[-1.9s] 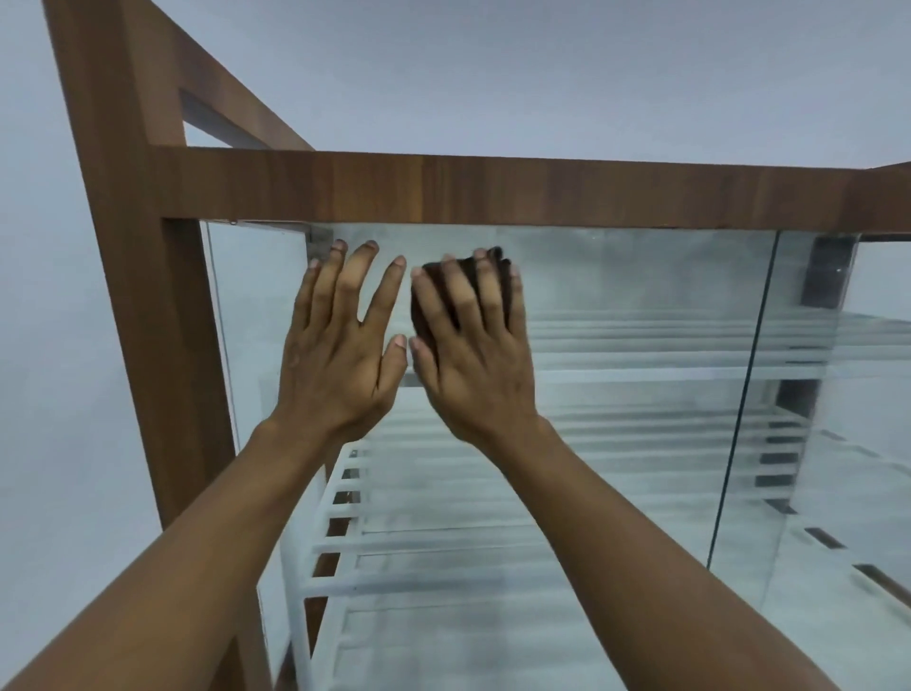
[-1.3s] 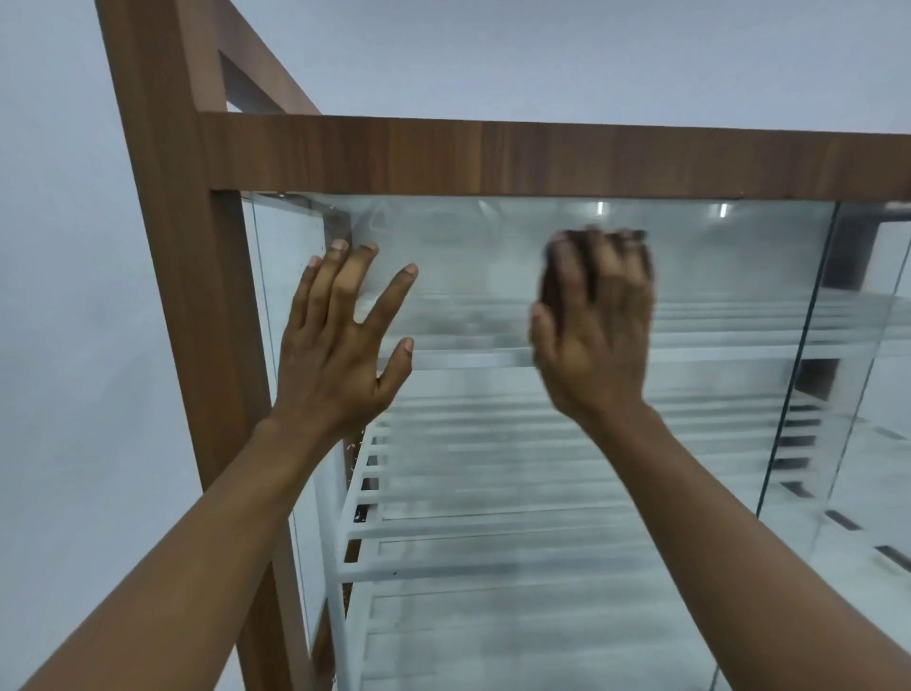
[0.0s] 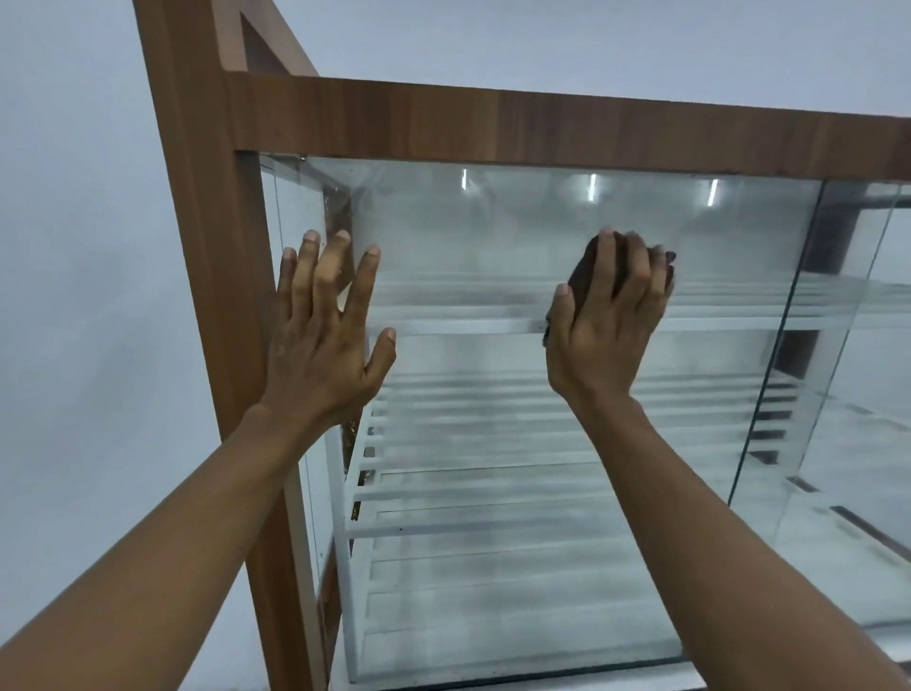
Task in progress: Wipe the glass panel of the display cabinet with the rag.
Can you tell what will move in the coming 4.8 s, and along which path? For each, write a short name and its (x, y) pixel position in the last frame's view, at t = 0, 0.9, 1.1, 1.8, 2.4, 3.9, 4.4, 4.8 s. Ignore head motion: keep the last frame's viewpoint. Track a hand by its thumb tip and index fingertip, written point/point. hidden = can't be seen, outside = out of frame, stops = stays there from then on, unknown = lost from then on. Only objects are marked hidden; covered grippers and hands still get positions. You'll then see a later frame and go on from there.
dark brown rag: (612, 282) (582, 334) (514, 408) (545, 450) (487, 538) (564, 659) (505, 622) (501, 621)
left hand: (390, 316)/(365, 237) (411, 379)/(384, 316) (423, 436)/(404, 380) (411, 500)/(397, 447) (403, 561)/(388, 511) (396, 614)/(380, 583) (394, 638)/(378, 599) (392, 641)/(376, 603)
right hand: (567, 282)/(606, 234) (519, 347)/(545, 299) (492, 428)/(501, 378) (506, 466)/(530, 417) (458, 566)/(463, 522) (528, 667)/(549, 625) (465, 631)/(484, 595) (462, 629)/(483, 594)

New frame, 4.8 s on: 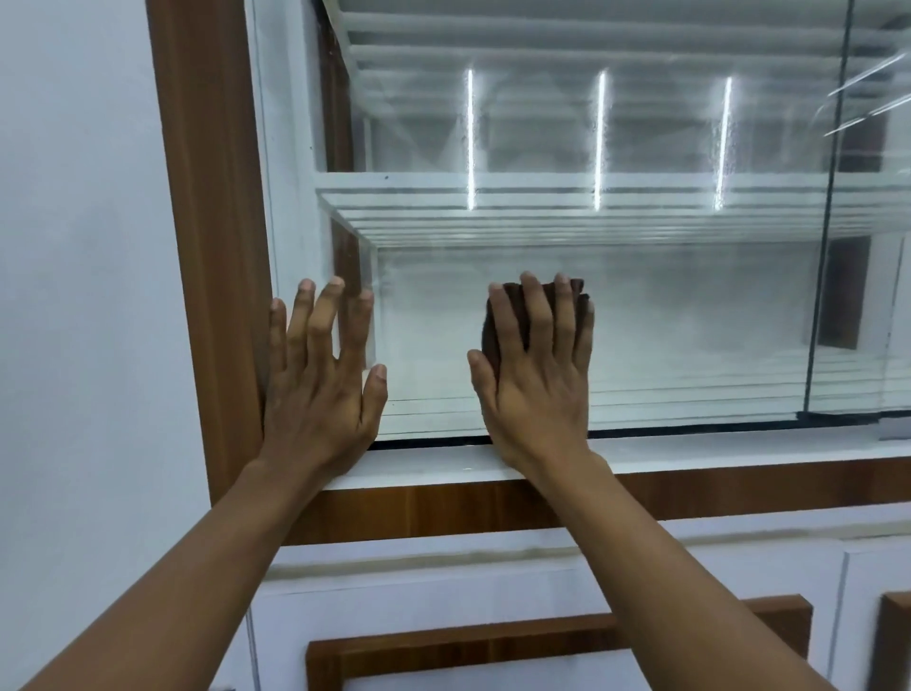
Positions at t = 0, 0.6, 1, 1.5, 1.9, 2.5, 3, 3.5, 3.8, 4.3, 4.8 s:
dark brown rag: (534, 322) (394, 9) outside outside outside outside outside outside (307, 62) (322, 332) (336, 360)
left hand: (379, 359)/(355, 287) (291, 20)/outside outside outside outside outside outside outside outside (224, 192)/(223, 129) (241, 263)/(226, 197)
right hand: (479, 346)/(505, 280) (356, 53)/outside outside outside outside outside outside outside (256, 93)/(265, 12) (284, 357)/(285, 289) (301, 398)/(301, 335)

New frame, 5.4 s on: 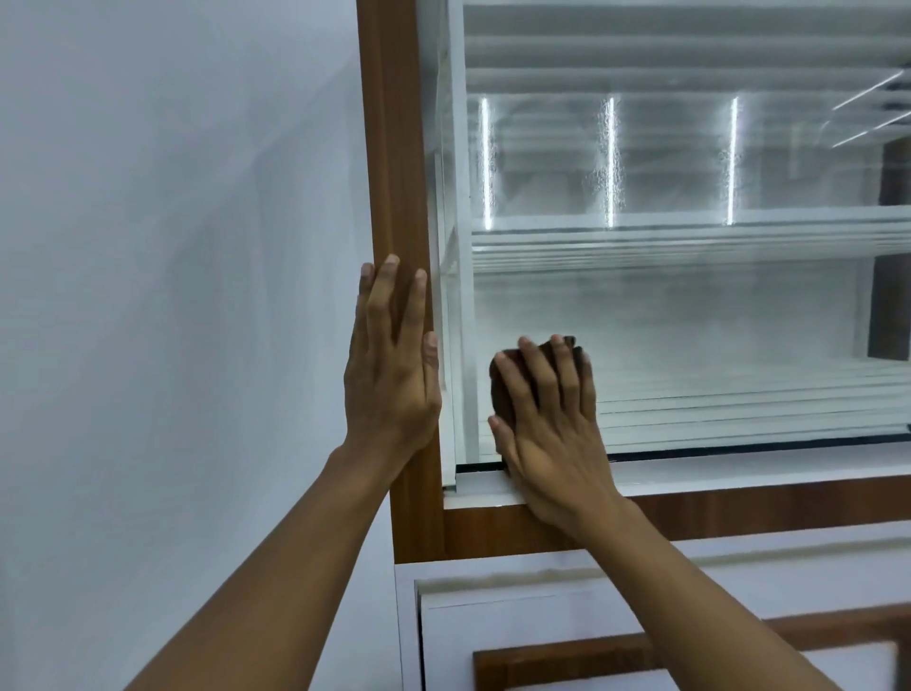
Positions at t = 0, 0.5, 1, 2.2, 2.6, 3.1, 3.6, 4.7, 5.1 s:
dark brown rag: (538, 382) (518, 402) (550, 411) (526, 347) (528, 375) (523, 351) (533, 357) outside outside
left hand: (427, 323)/(410, 266) (427, 323)/(409, 268) (429, 325)/(410, 269) (448, 351)/(425, 288) (454, 393)/(449, 338) (455, 391)/(447, 337) (454, 387)/(448, 337) outside outside
right hand: (498, 410)/(509, 347) (467, 431)/(482, 363) (504, 447)/(516, 378) (472, 376)/(497, 309) (480, 406)/(498, 338) (476, 371)/(498, 307) (482, 386)/(504, 320) outside outside

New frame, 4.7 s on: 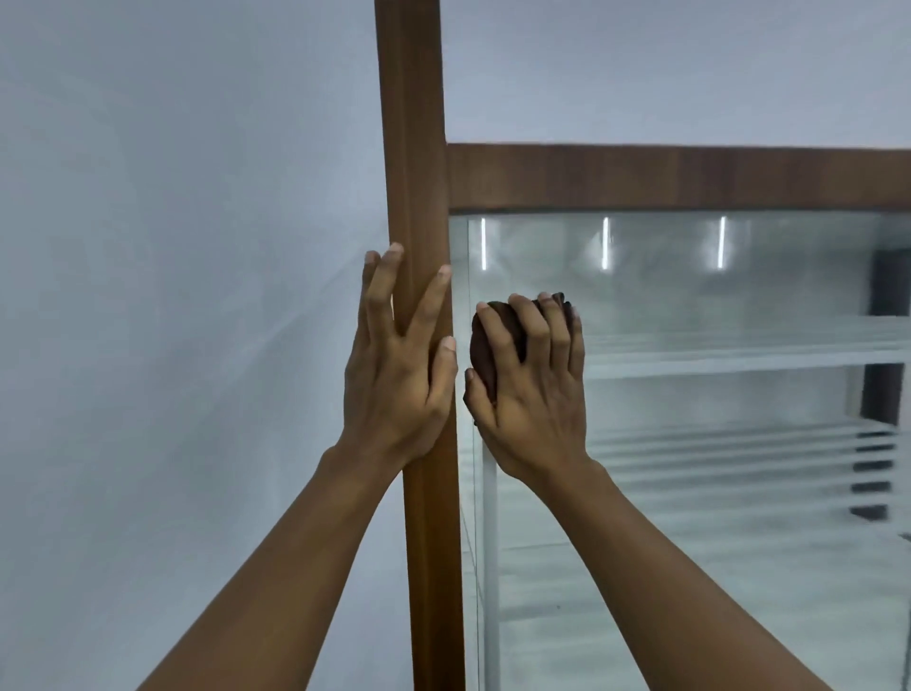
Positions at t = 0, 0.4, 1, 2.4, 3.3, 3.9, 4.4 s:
dark brown rag: (520, 339) (501, 264) (450, 289) (424, 279) (413, 287) (426, 290) (428, 314)
left hand: (446, 328)/(433, 258) (430, 285)/(392, 219) (400, 314)/(394, 254) (413, 318)/(433, 265) (422, 317)/(427, 273) (428, 315)/(433, 273) (434, 317)/(433, 273)
right hand: (475, 356)/(492, 300) (454, 283)/(475, 221) (415, 314)/(432, 250) (426, 303)/(417, 251) (415, 299)/(432, 250) (425, 309)/(430, 269) (427, 342)/(427, 300)

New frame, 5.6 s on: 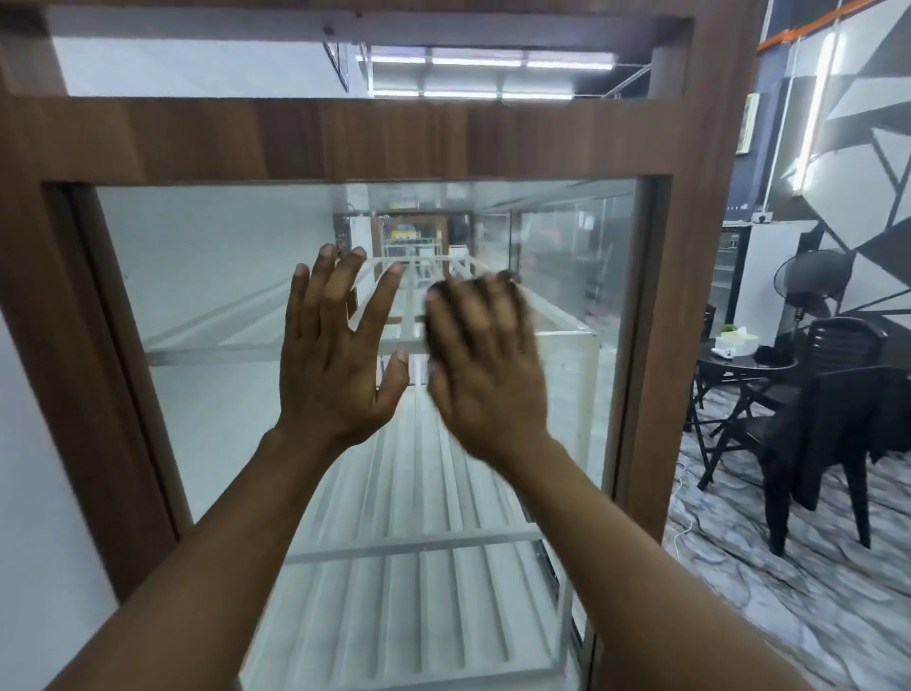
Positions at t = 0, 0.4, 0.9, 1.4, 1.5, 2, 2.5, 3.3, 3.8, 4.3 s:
dark brown rag: (475, 315) (528, 339) (461, 416) (499, 522) (548, 521) (557, 511) (535, 599) (520, 637) (554, 681) (551, 682)
left hand: (398, 342)/(383, 266) (410, 409)/(402, 341) (411, 442)/(409, 379) (428, 533)/(417, 472) (433, 553)/(423, 493) (429, 556)/(423, 497) (424, 622)/(423, 577) (428, 656)/(424, 619) (428, 678)/(421, 640) (429, 681)/(420, 642)
right hand: (441, 366)/(444, 309) (466, 378)/(483, 320) (430, 449)/(437, 397) (486, 551)/(489, 500) (517, 543)/(531, 489) (513, 528)/(536, 476) (502, 611)/(524, 568) (486, 646)/(506, 615) outside/(538, 659) outside/(530, 660)

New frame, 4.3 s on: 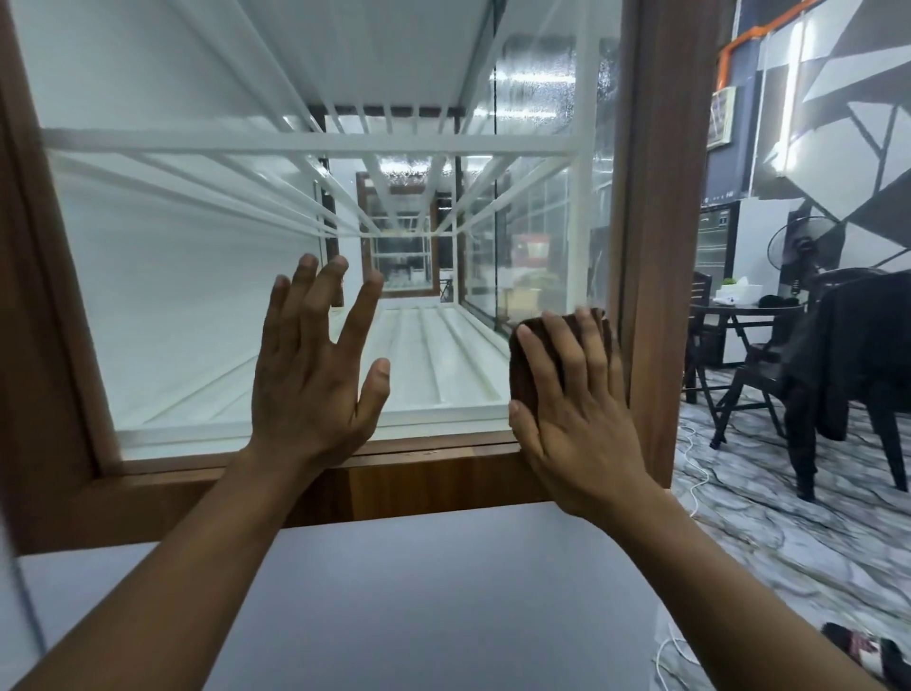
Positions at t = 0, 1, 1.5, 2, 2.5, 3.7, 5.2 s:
dark brown rag: (561, 356) (505, 178) outside outside outside outside outside
left hand: (379, 348)/(364, 269) (370, 259)/(358, 168) outside outside outside outside outside
right hand: (514, 399)/(528, 323) (453, 219)/(480, 134) outside outside outside outside outside

